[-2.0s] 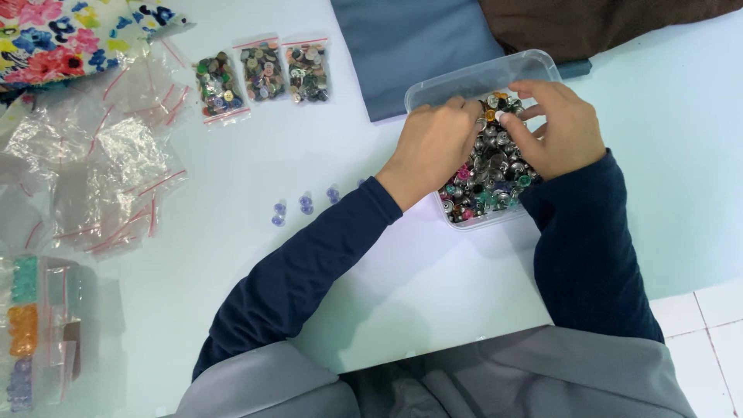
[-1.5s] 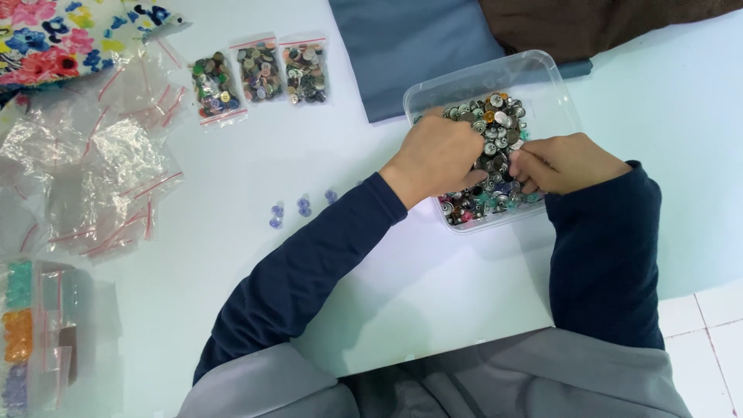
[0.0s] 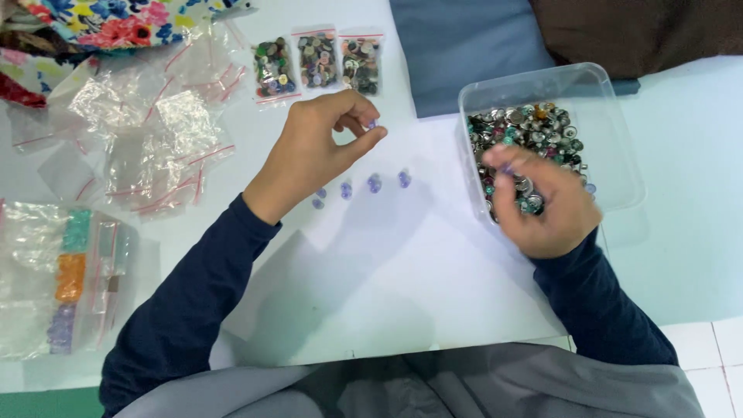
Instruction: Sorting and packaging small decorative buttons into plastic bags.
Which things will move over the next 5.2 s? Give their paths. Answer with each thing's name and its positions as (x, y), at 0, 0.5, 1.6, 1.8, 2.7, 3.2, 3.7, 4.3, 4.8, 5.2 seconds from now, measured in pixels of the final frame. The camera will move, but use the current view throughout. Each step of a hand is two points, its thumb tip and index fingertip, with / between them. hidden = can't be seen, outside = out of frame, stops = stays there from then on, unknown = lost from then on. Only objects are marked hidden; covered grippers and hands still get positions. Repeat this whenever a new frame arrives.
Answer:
small clear zip bag with red seal: hidden hidden hidden hidden hidden hidden (152, 202) (278, 253) (292, 251) (287, 259)
pair of purple buttons: (371, 124) (280, 212) (284, 207) (282, 202) hidden hidden hidden (267, 195) stops
left hand: (379, 133)/(375, 122) (281, 219)/(273, 212) (289, 207)/(290, 193) (288, 204)/(283, 191) (214, 226)/(195, 206) (199, 230)/(179, 200) (204, 231)/(172, 197) (268, 249)/(268, 242) (250, 206)/(308, 217) (282, 226)/(297, 231)
right hand: (497, 180)/(508, 173) (318, 254)/(314, 248) (292, 262)/(293, 253) (291, 261)/(292, 255) (233, 240)/(212, 221) (201, 206)/(181, 165) (201, 216)/(200, 210) (289, 226)/(289, 215) (313, 226)/(322, 221) (308, 225)/(311, 220)

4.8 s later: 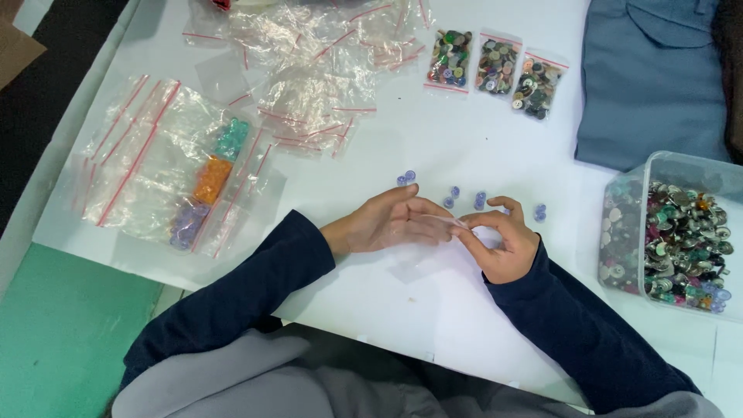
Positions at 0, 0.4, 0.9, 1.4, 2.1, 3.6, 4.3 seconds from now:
small clear zip bag with red seal: (427, 242) (420, 247) (418, 247) (421, 251) (417, 262) (351, 178) (409, 199)
pair of purple buttons: (406, 178) (406, 178) (406, 178) (406, 178) (406, 178) hidden (447, 171)
left hand: (416, 185)/(452, 215) (439, 217)/(442, 225) (435, 213)/(443, 216) (433, 225)/(451, 213) (434, 226)/(452, 241) (337, 132)/(384, 141) (421, 161)/(441, 178)
right hand: (453, 225)/(467, 225) (447, 223)/(455, 220) (448, 221)/(458, 224) (459, 231)/(454, 227) (441, 247)/(434, 244) (400, 192)/(389, 182) (449, 176)/(451, 163)

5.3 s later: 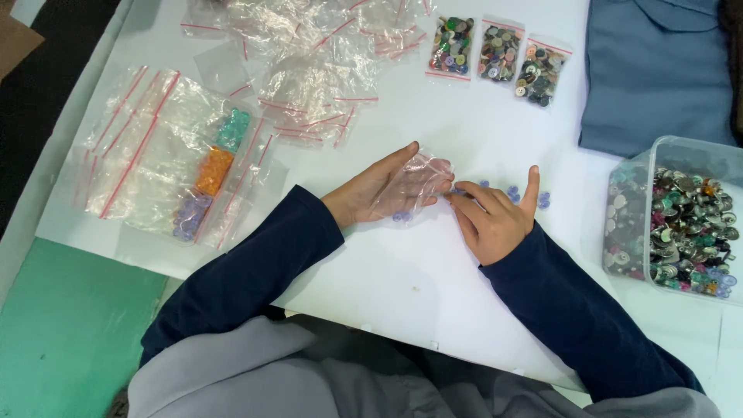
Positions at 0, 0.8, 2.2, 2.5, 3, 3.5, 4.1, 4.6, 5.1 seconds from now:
small clear zip bag with red seal: (412, 188) (417, 209) (425, 208) (427, 210) (429, 215) (417, 194) (452, 220) (466, 211) (465, 211)
pair of purple buttons: (455, 192) (486, 184) hidden hidden hidden hidden hidden hidden hidden
pair of purple buttons: (484, 185) hidden hidden (487, 185) (460, 199) hidden hidden hidden hidden
left hand: (415, 143)/(448, 167) (441, 180)/(457, 191) (434, 163)/(460, 191) (446, 173)/(462, 193) (446, 182)/(461, 197) (421, 148)/(454, 175) (483, 183)/(494, 213) (484, 162)/(504, 198) (482, 167)/(504, 199)
right hand: (457, 200)/(453, 199) (485, 187)/(497, 180) (484, 194)/(474, 185) (484, 189)/(487, 176) (468, 202)/(465, 187) (508, 196)/(511, 177) (521, 196)/(526, 191) (533, 190)/(537, 171) (522, 196)/(524, 186)

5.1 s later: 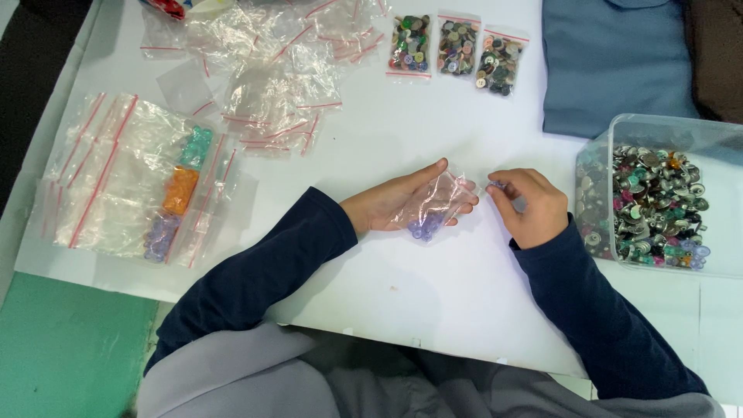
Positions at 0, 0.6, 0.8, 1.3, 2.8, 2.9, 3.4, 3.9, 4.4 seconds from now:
small clear zip bag with red seal: (437, 206) (443, 204) (443, 191) (452, 136) (467, 150) (467, 149) (469, 145) (467, 155) (476, 150)
left hand: (447, 161)/(474, 190) (448, 158)/(476, 182) (431, 147)/(469, 169) (442, 163)/(445, 131) (441, 176)/(443, 169) (440, 178)/(441, 170) (437, 170)/(438, 158) (432, 159)/(435, 155) (437, 179)/(441, 154)
right hand: (493, 186)/(493, 176) (495, 186)/(493, 172) (467, 202)/(473, 181) (445, 157)/(447, 149) (452, 168)/(454, 158) (453, 167)/(453, 159) (454, 165)/(460, 152) (448, 178)/(455, 160) (454, 170)/(457, 160)

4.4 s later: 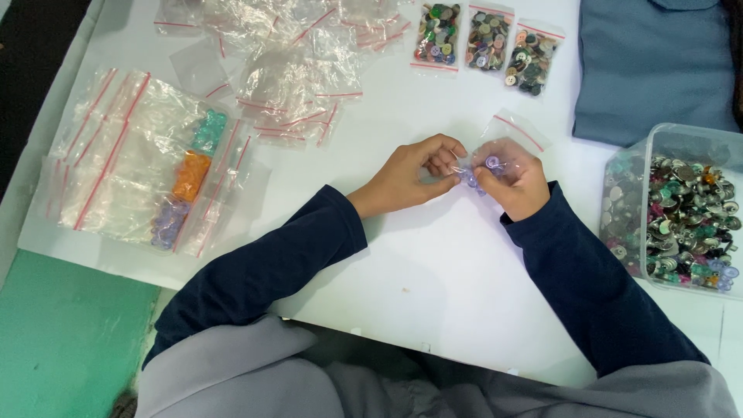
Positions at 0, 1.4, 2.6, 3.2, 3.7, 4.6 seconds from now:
small clear zip bag with red seal: (498, 152) (489, 149) (482, 145) (471, 150) (473, 151) (464, 144)
left hand: (455, 181)/(461, 155) (462, 189)/(461, 159) (458, 181)/(457, 168) (456, 179)/(447, 167) (455, 183)/(453, 167) (459, 168)/(445, 170)
right hand: (472, 172)/(476, 161) (472, 166)/(477, 152) (473, 178)/(478, 157) (467, 177)/(469, 163) (474, 179)/(475, 165) (453, 190)/(468, 143)

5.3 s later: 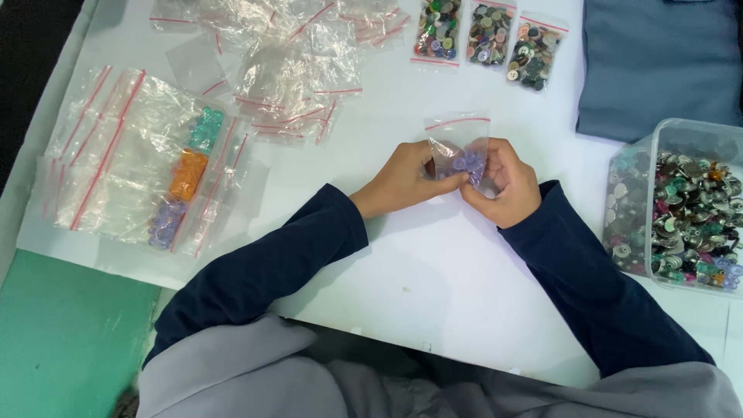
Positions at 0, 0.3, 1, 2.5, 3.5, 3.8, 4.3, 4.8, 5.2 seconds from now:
small clear zip bag with red seal: (460, 150) (456, 153) (459, 144) (485, 129) (495, 152) (497, 145) (490, 152) (479, 140) (474, 145)
left hand: (469, 176)/(448, 174) (473, 173)/(449, 178) (462, 168)/(452, 170) (460, 173)/(455, 154) (456, 179)/(461, 160) (457, 174)/(458, 165) (459, 175)/(457, 171) (456, 178)/(455, 154) (462, 177)/(449, 169)
right hand: (461, 179)/(470, 148) (467, 181)/(471, 153) (464, 178)/(470, 152) (483, 161)/(493, 136) (472, 167)/(485, 147) (469, 173)/(485, 144) (463, 179)/(478, 145) (475, 172)/(490, 139) (482, 167)/(482, 143)

